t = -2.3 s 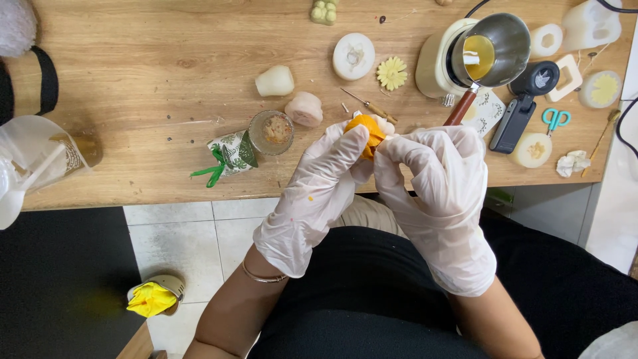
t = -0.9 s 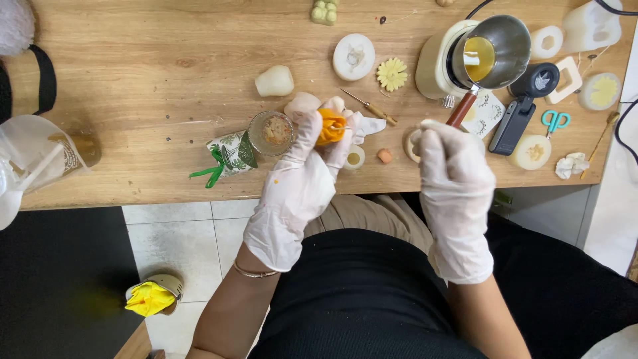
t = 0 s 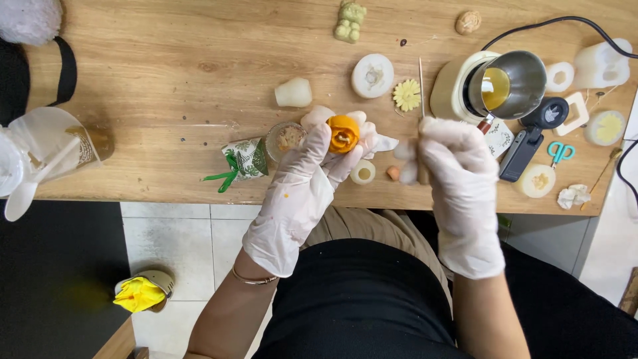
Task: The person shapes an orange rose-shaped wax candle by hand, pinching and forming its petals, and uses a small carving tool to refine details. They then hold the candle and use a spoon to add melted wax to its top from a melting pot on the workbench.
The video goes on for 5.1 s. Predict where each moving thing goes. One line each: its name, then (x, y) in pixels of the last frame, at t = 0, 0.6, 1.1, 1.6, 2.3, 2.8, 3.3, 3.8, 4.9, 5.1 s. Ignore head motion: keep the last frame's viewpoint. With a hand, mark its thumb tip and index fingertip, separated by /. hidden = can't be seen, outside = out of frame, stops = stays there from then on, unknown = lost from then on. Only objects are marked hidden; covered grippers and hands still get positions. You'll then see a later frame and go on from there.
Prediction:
orange rose-shaped wax candle: (343, 134) (376, 163) (361, 128) (372, 130) (377, 136) stops
wooden-handled awl: (423, 122) (428, 143) (520, 195) (477, 211) (473, 201) (475, 205) (467, 207) (457, 208) (454, 206) (460, 205)
short candle wick: (343, 137) (354, 136) (365, 135) (378, 139) (385, 149) (381, 150) (379, 153) (376, 155) stops
left hand: (319, 130)/(349, 122) (389, 182)/(362, 152) (338, 126)/(370, 116) (351, 129)/(378, 120) (360, 134)/(381, 129) (355, 134)/(378, 127) stops
right hand: (421, 137)/(430, 120) (479, 161)/(451, 145) (527, 195)/(506, 178) (461, 190)/(459, 182) (457, 179)/(459, 171) (460, 182)/(460, 176) (450, 181)/(449, 184) (433, 184)/(434, 179) (425, 181)/(416, 180) (426, 177)/(421, 173)

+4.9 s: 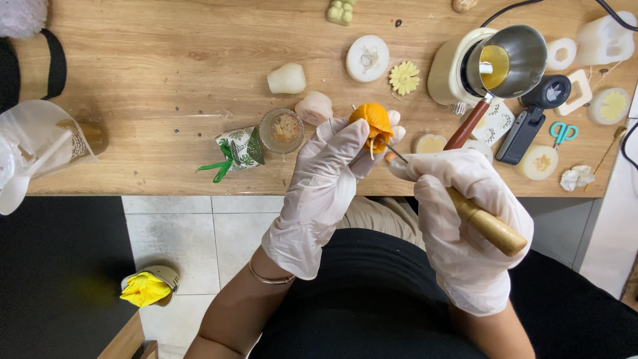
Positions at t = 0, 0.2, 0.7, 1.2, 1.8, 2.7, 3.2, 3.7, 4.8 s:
orange rose-shaped wax candle: (372, 127) (373, 127) (374, 124) (369, 124) (350, 120) (356, 115) (358, 117) (358, 120) (384, 180)
wooden-handled awl: (455, 197) (461, 196) (473, 200) (411, 185) (388, 106) (458, 185) (443, 178) (430, 170) hidden
short candle wick: (372, 150) (374, 149) (377, 143) (382, 143) hidden hidden hidden hidden (355, 110)
left hand: (354, 126)/(374, 114) (355, 125)/(374, 113) (354, 122)/(376, 111) (353, 127)/(369, 114) (328, 115)/(356, 111) (336, 112)/(359, 102) (341, 115)/(358, 104) (349, 120)/(352, 106) (414, 218)/(378, 143)
right hand: (425, 171)/(416, 171) (426, 167)/(420, 163) (444, 176)/(438, 174) (383, 162)/(407, 154) (381, 113)/(384, 108) (426, 162)/(425, 153) (412, 152)/(407, 152) (391, 150)/(398, 134) (405, 198)/(409, 178)

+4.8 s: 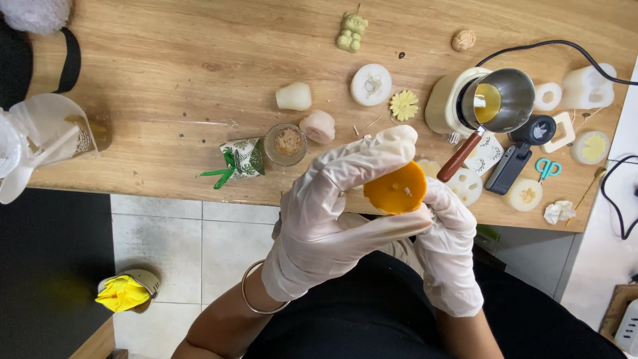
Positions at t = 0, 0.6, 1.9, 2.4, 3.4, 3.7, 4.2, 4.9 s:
orange rose-shaped wax candle: (396, 187) (402, 191) (399, 188) (395, 179) (318, 99) (332, 106) (313, 127) (329, 134)
wooden-handled awl: hidden hidden hidden hidden (482, 178) (445, 151) (389, 130) (401, 127)
short candle wick: (375, 122) (375, 122) (375, 122) (375, 122) (375, 122) (375, 122) (375, 122) (383, 138)
left hand: (422, 225)/(394, 153) (426, 229)/(397, 160) (430, 226)/(387, 160) (425, 216)/(382, 151) (281, 86)/(325, 81) (299, 93)/(338, 85) (287, 113)/(318, 108) (309, 116)/(338, 103)
right hand: (407, 209)/(411, 191) (409, 201)/(410, 187) (418, 191)/(432, 178) (404, 196)/(414, 175) (460, 177)/(477, 152) (444, 161)/(451, 160) (386, 137)/(397, 143) (374, 123)/(382, 118)

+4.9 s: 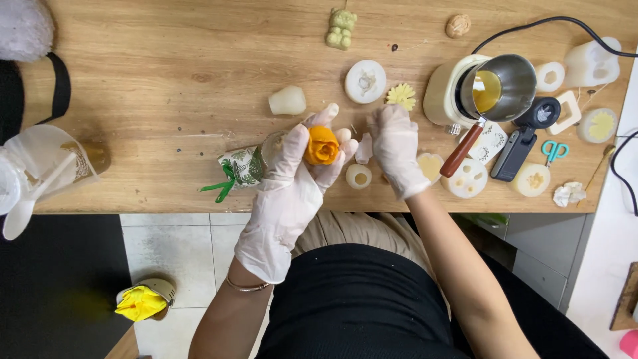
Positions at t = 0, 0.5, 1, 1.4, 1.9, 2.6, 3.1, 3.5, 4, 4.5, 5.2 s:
orange rose-shaped wax candle: (321, 146) (359, 151) (369, 151) (369, 152) (366, 156) (362, 156) (372, 157) stops
wooden-handled awl: (395, 134) (416, 141) stops
short candle wick: (376, 144) (383, 161) (385, 163) (374, 159) (360, 154) (416, 144) (399, 169) (399, 171) (393, 167) (390, 164) hidden
left hand: (298, 131)/(329, 112) (334, 136)/(358, 120) (351, 139)/(375, 122) (359, 143)/(373, 126) (348, 141)/(362, 135) (346, 141)/(361, 135) (351, 142)/(369, 138) (359, 145)/(382, 134) (356, 143)/(377, 134) (363, 150)/(376, 138) (358, 144)/(376, 136)
right hand: (370, 125)/(377, 120) (393, 170)/(412, 158) (387, 168)/(408, 151) (383, 171)/(395, 161) (386, 173)/(398, 153) (421, 144)/(421, 136) (387, 174)/(402, 158) (385, 175)/(400, 160) (390, 178)/(413, 155) (392, 174)/(402, 169) (390, 174)/(403, 166)

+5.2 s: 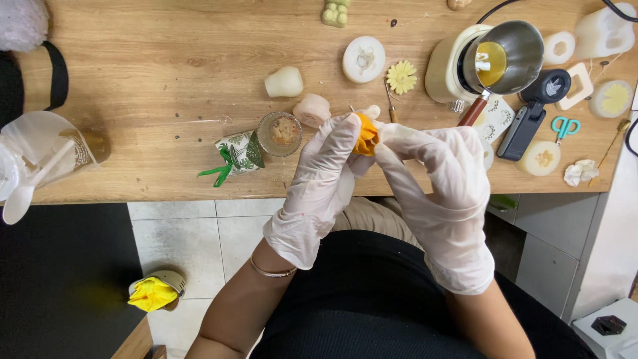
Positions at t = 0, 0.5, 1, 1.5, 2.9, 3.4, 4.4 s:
orange rose-shaped wax candle: (365, 135) (367, 135) (366, 135) (366, 133) (367, 134) (364, 131) (366, 157)
short candle wick: hidden hidden hidden hidden hidden (430, 151) (403, 120)
left hand: (346, 123)/(366, 114) (351, 124)/(373, 117) (358, 127)/(371, 115) (354, 125)/(367, 115) (357, 128)/(367, 116) (337, 119)/(365, 117) (377, 182)/(364, 135)
right hand: (378, 150)/(390, 139) (379, 152)/(387, 144) (381, 152)/(382, 146) (379, 151)/(389, 147) (379, 151)/(387, 143) (415, 147)/(432, 142) (414, 131)/(418, 132)

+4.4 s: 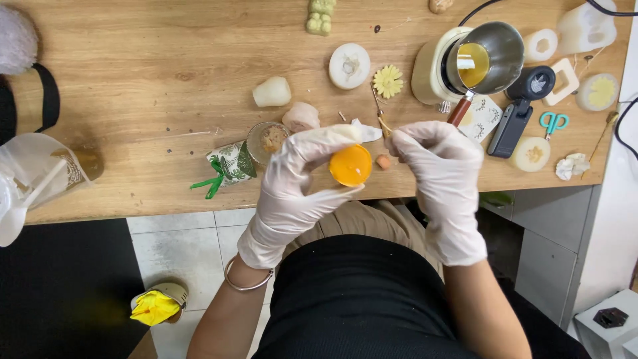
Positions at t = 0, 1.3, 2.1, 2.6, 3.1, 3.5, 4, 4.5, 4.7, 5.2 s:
orange rose-shaped wax candle: (350, 165) (323, 153) (347, 166) (346, 170) (351, 170) (356, 174) (352, 170) (349, 164) (352, 167) (352, 171)
wooden-handled awl: (380, 114) (504, 151) (465, 225) (442, 210) (434, 199) (435, 210) (441, 190) (444, 206) (443, 218) (449, 196)
short candle wick: (385, 126) (370, 126) stops
left hand: (362, 188)/(346, 143) (299, 168)/(318, 120) (328, 180)/(352, 130) (336, 190)/(355, 144) (360, 204)/(356, 150) (366, 206)/(365, 150) (366, 196)/(353, 158) (362, 192)/(354, 134) (364, 198)/(355, 145) (365, 193)/(358, 151)
right hand: (398, 135)/(402, 136) (480, 163)/(457, 150) (440, 200)/(426, 197) (414, 188)/(410, 179) (403, 183)/(400, 186) (390, 189)/(401, 189) (405, 178)/(406, 179) (406, 187)/(415, 191) (399, 190)/(400, 188) (405, 176)/(413, 169)

